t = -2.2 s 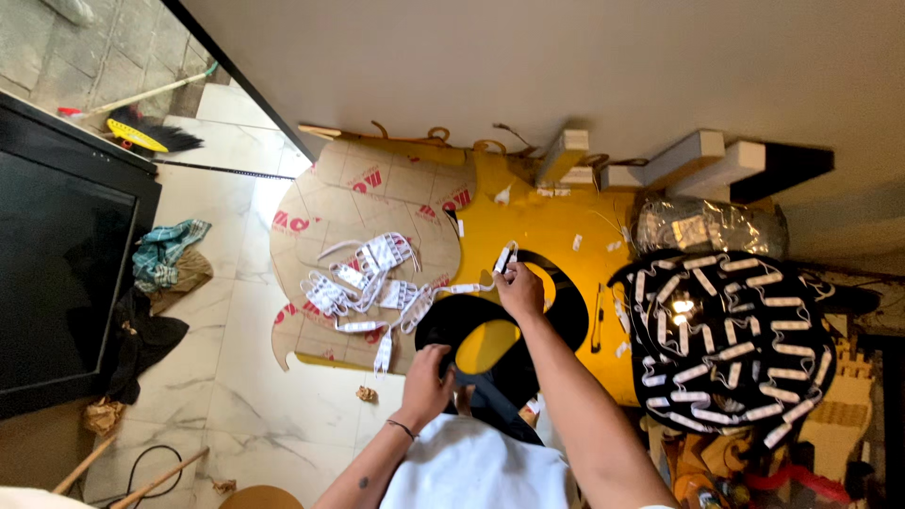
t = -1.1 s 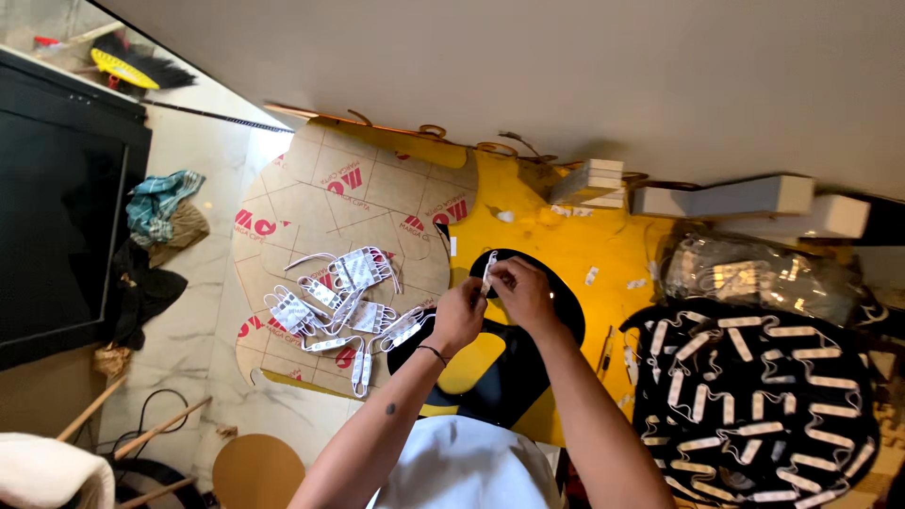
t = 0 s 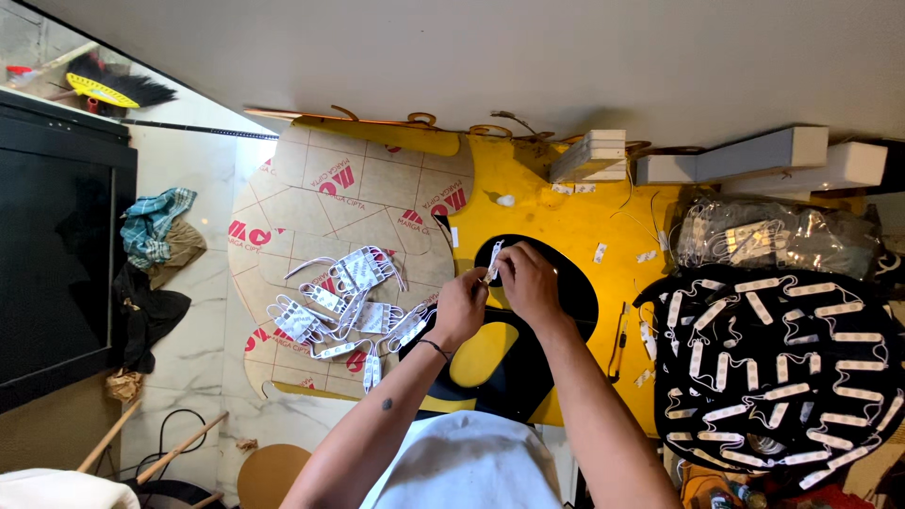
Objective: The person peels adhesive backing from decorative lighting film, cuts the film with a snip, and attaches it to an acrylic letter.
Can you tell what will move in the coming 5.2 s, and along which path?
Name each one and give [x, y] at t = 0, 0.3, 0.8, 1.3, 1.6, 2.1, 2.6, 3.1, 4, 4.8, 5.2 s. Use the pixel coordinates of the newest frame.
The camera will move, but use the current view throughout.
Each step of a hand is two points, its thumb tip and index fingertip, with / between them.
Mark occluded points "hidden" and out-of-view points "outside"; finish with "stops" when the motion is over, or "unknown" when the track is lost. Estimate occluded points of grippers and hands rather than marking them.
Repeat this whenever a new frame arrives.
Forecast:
string of white LED modules: [491, 266] [491, 268] [498, 279] [519, 287] [525, 272] [544, 254] [541, 248] [541, 247] [544, 248] [544, 293] [547, 301]
left hand: [483, 285]/[490, 274] [486, 284]/[491, 278] [499, 301]/[503, 285] [515, 322]/[523, 295] [501, 302]/[511, 267] [499, 291]/[503, 255] [503, 288]/[506, 252] [501, 288]/[505, 251] [501, 290]/[506, 251] [534, 305]/[535, 294] [531, 306]/[538, 298]
right hand: [499, 259]/[501, 260] [498, 265]/[503, 267] [589, 438]/[589, 425] [521, 297]/[530, 287] [533, 285]/[540, 277] [561, 255]/[558, 263] [554, 251]/[556, 259] [556, 251]/[560, 262] [556, 252]/[571, 265] [556, 297]/[559, 291] [555, 296]/[559, 296]

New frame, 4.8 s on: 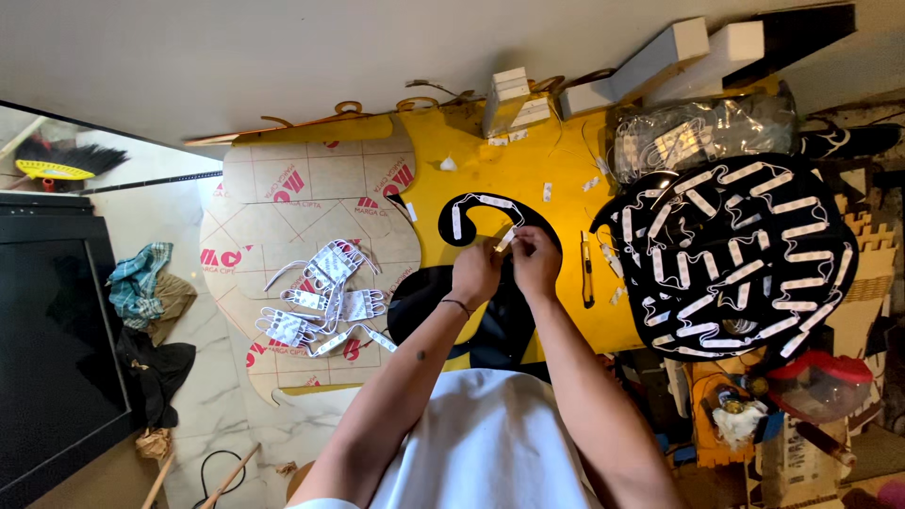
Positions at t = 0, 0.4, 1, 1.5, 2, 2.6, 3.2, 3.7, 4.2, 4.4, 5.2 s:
string of white LED modules: [505, 239] [508, 245] [508, 234] [504, 230] [514, 229] [524, 228] [532, 248] [525, 247] [524, 243] stops
left hand: [499, 252]/[498, 243] [496, 254]/[501, 245] [495, 247]/[498, 235] [495, 246]/[500, 232] [515, 258]/[517, 242] [501, 243]/[498, 236] [501, 277]/[495, 258] stops
right hand: [515, 239]/[516, 233] [514, 239]/[518, 238] [516, 227]/[518, 226] [510, 228]/[512, 227] [630, 370]/[628, 369] [524, 239]/[522, 236] [529, 204]/[529, 209] [529, 199]/[530, 206] [530, 202]/[532, 212] [529, 200]/[535, 210] [550, 201]/[549, 215]

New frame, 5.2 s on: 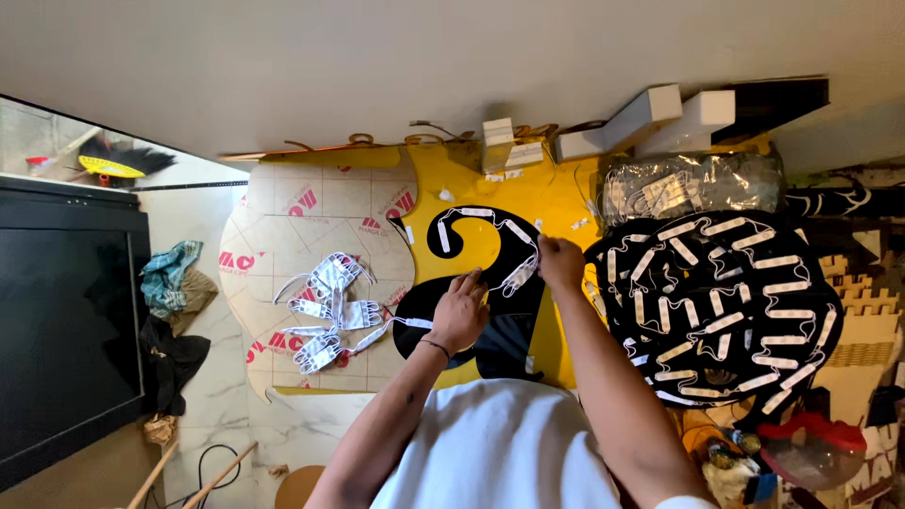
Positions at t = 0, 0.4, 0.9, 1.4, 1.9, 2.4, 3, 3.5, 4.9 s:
left hand: [489, 305]/[487, 285] [513, 279]/[515, 285] [513, 288]/[520, 282] [509, 291]/[516, 288] [508, 310]/[505, 305] [490, 322]/[498, 320] [499, 319]/[511, 302] [507, 319]/[514, 293] [492, 316]/[508, 303]
right hand: [542, 237]/[540, 249] [528, 294]/[530, 279] [529, 278]/[531, 272] [532, 290]/[531, 291] [561, 354]/[559, 349] [609, 450]/[600, 449] [528, 308]/[525, 301] [521, 293]/[523, 291] [613, 444]/[613, 444]

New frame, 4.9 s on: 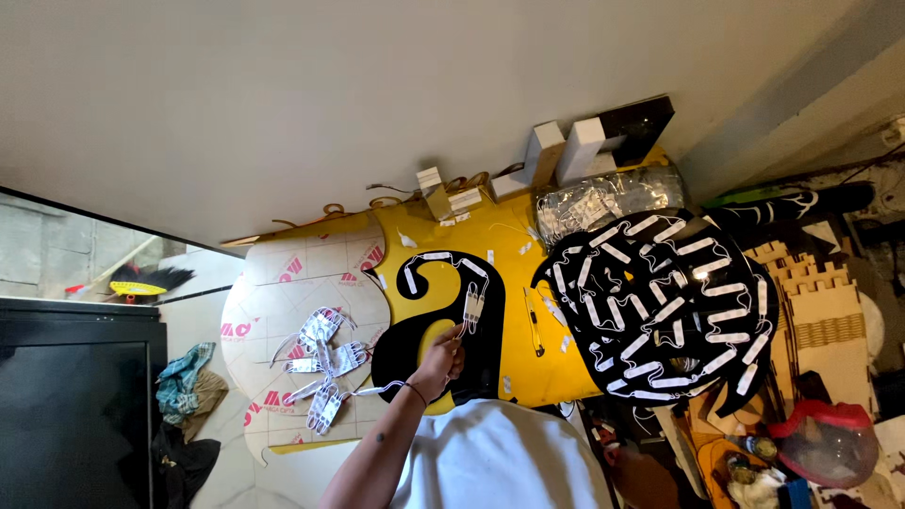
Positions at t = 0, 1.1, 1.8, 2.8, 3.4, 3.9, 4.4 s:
string of white LED modules: [472, 307] [464, 311] [489, 342] [483, 305] [486, 303] [477, 293] [479, 295]
left hand: [457, 339]/[470, 326] [473, 320]/[474, 327] [491, 351]/[494, 335] [473, 318]/[464, 287] [475, 320]/[469, 286] [473, 319]/[468, 291] [473, 319]/[462, 281]
right hand: [610, 463]/[613, 467] [488, 322]/[486, 321] [500, 316]/[499, 314] [487, 289]/[486, 301] [486, 291]/[491, 296] [486, 286]/[493, 292] [486, 290]/[496, 289]

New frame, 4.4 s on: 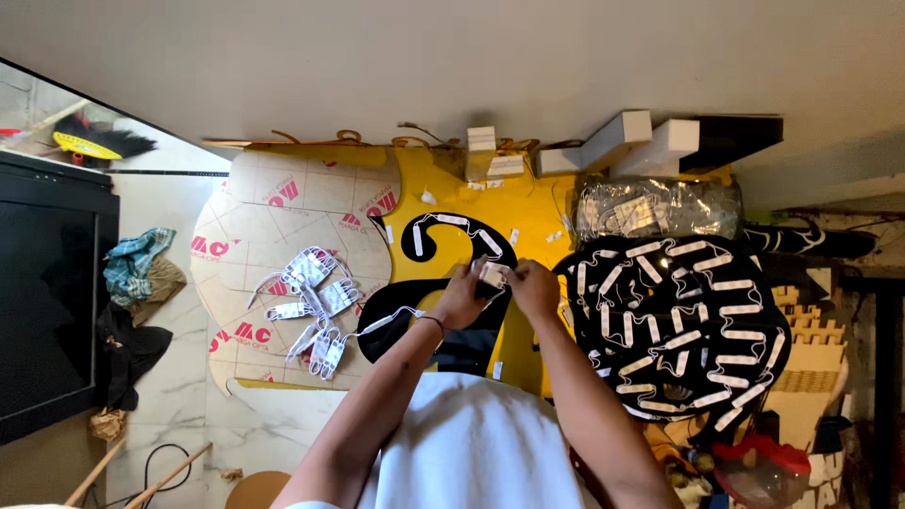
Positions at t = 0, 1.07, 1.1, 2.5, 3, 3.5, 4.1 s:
string of white LED modules: [495, 274] [484, 294] [483, 296] [488, 290] [482, 296] [478, 306] [482, 304]
left hand: [483, 297]/[481, 254] [452, 312]/[461, 296] [450, 310]/[460, 296] [476, 300]/[470, 278] [488, 318]/[473, 300] [468, 334]/[480, 321] [460, 341]/[465, 315]
right hand: [505, 272]/[514, 271] [509, 293]/[508, 289] [508, 293]/[507, 290] [503, 291]/[510, 293] [503, 308]/[503, 300] [484, 326]/[490, 310] [484, 313]/[492, 310]

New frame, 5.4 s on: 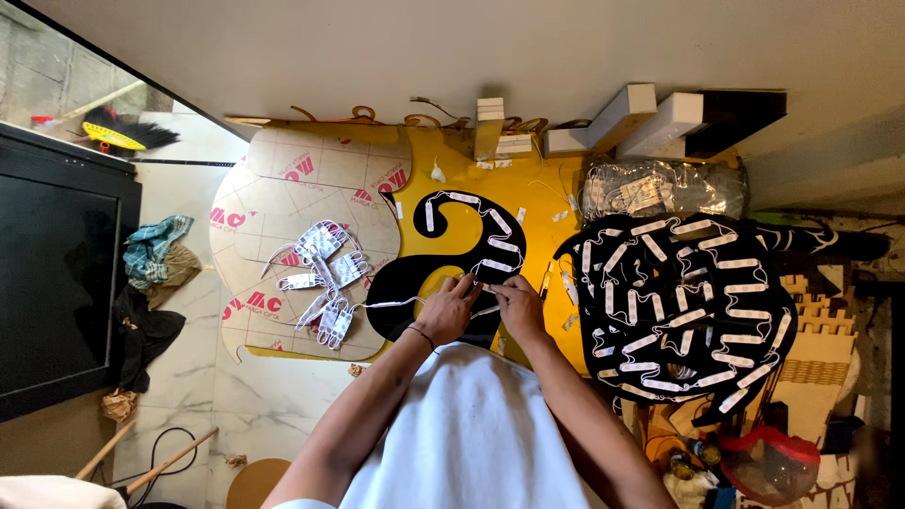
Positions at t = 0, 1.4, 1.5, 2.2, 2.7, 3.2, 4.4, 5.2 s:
string of white LED modules: [491, 287] [488, 282] [488, 281] [486, 304] [473, 302] stops
left hand: [469, 314]/[481, 285] [466, 316]/[465, 309] [466, 319]/[469, 303] [467, 307]/[467, 306] [468, 297]/[471, 308] [466, 297]/[470, 307] [466, 303]/[472, 316] [457, 300]/[465, 300]
right hand: [498, 291]/[491, 286] [501, 285]/[507, 283] [497, 288]/[502, 277] [503, 320]/[502, 301] [476, 303]/[477, 300] [477, 300]/[474, 296] [490, 298]/[492, 299] [516, 324]/[514, 316]

